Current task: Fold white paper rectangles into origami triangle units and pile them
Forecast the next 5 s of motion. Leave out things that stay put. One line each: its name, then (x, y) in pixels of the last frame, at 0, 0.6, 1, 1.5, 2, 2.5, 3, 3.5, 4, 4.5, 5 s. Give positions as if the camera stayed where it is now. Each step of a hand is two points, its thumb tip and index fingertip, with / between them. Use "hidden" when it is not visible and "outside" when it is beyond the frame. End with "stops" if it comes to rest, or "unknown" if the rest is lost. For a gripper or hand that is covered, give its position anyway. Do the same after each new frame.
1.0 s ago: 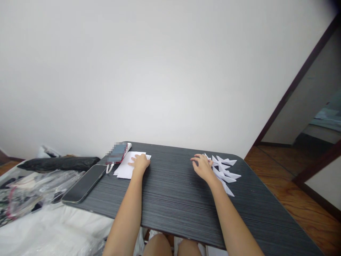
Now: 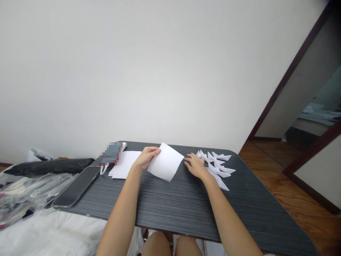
white paper sheet: (166, 162) (168, 155) (177, 156) (180, 156) (170, 157) (175, 165) (176, 160) (176, 167) (180, 169) stops
left hand: (160, 151)/(162, 152) (158, 147)/(159, 150) (171, 155)/(172, 152) (163, 146)/(174, 149) (169, 154)/(169, 150) (174, 156)/(177, 155) (175, 157)/(178, 157) (173, 157)/(175, 157) (175, 157)/(179, 157) stops
right hand: (186, 162)/(184, 160) (188, 150)/(178, 159) (183, 156)/(180, 156) (189, 154)/(184, 151) (183, 158)/(178, 154) (180, 157)/(180, 156) (186, 153)/(183, 153) (180, 155)/(179, 158) stops

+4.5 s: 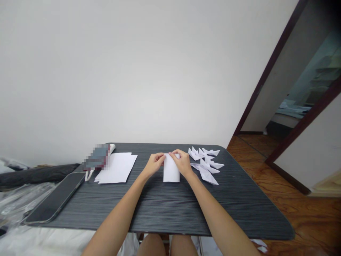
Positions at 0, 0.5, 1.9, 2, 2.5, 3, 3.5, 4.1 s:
white paper sheet: (172, 169) (172, 169) (156, 153) (155, 154) (163, 160) (166, 162) (171, 156) (172, 160)
left hand: (167, 156)/(169, 159) (168, 156)/(170, 158) (147, 147)/(149, 149) (146, 146)/(148, 148) (163, 156)/(168, 151) (148, 147)/(149, 148) (164, 154)/(165, 155) (165, 152)/(169, 158)
right hand: (170, 153)/(171, 156) (170, 154)/(171, 156) (164, 171)/(165, 173) (167, 163)/(167, 165) (170, 158)/(168, 163) (173, 156)/(172, 161) (174, 153)/(171, 150) (176, 158)/(168, 154)

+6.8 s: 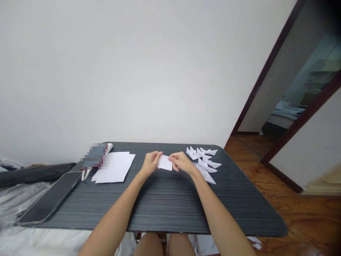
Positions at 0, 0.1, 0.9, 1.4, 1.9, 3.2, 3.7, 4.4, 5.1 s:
white paper sheet: (165, 163) (165, 163) (164, 155) (167, 155) (168, 158) (168, 159) (167, 158) (170, 161) (170, 162)
left hand: (164, 154)/(161, 162) (162, 152)/(159, 161) (153, 146)/(160, 147) (162, 154)/(166, 147) (163, 155)/(164, 154) (164, 154)/(165, 152) (161, 154)/(166, 153) (167, 158)/(166, 166) (165, 157)/(167, 159)
right hand: (167, 159)/(167, 164) (169, 157)/(170, 164) (170, 152)/(170, 160) (171, 151)/(171, 157) (172, 151)/(170, 151) (169, 156)/(174, 156) (171, 157)/(169, 151) (169, 159)/(168, 163) (171, 161)/(166, 161)

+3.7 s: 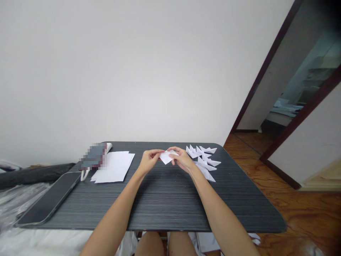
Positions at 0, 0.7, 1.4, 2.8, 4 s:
white paper sheet: (167, 157) (170, 160) (169, 161) (167, 157) (167, 168)
left hand: (160, 153)/(165, 152) (166, 157)/(166, 165) (164, 155)/(167, 158) (162, 153)/(165, 150) (166, 166)/(166, 164)
right hand: (170, 156)/(168, 150) (168, 158)/(167, 161) (170, 160)/(165, 159) (168, 155)/(166, 153) (167, 161)/(166, 161)

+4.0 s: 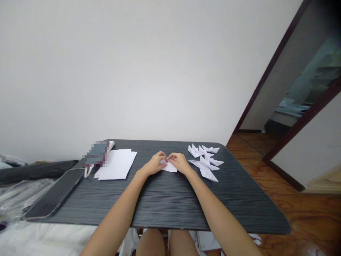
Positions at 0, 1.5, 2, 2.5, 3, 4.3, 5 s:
left hand: (168, 165)/(169, 163) (167, 165)/(170, 165) (162, 161)/(162, 163) (159, 163)/(165, 163) (165, 162)/(167, 160) (165, 163)/(165, 166) (163, 163)/(164, 163)

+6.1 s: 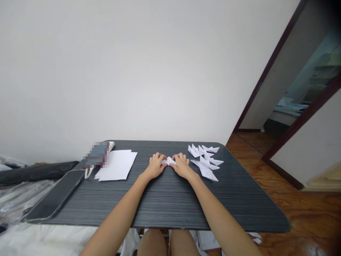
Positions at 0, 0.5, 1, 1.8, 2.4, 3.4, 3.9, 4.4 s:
white paper sheet: (169, 161) (168, 157) (168, 151) (172, 150) (171, 150) (173, 151) (169, 148) (169, 147)
left hand: (166, 164)/(167, 160) (164, 158)/(164, 157) (159, 149)/(162, 146) (163, 152)/(167, 149) (162, 151)/(163, 151) (164, 153)/(166, 152) (162, 151)/(163, 150) (160, 150)/(159, 146)
right hand: (171, 164)/(172, 160) (173, 159)/(171, 155) (174, 154)/(174, 152) (177, 151)/(176, 149) (182, 149)/(180, 140) (182, 148)/(180, 150) (177, 149)/(177, 150) (177, 149)/(179, 150)

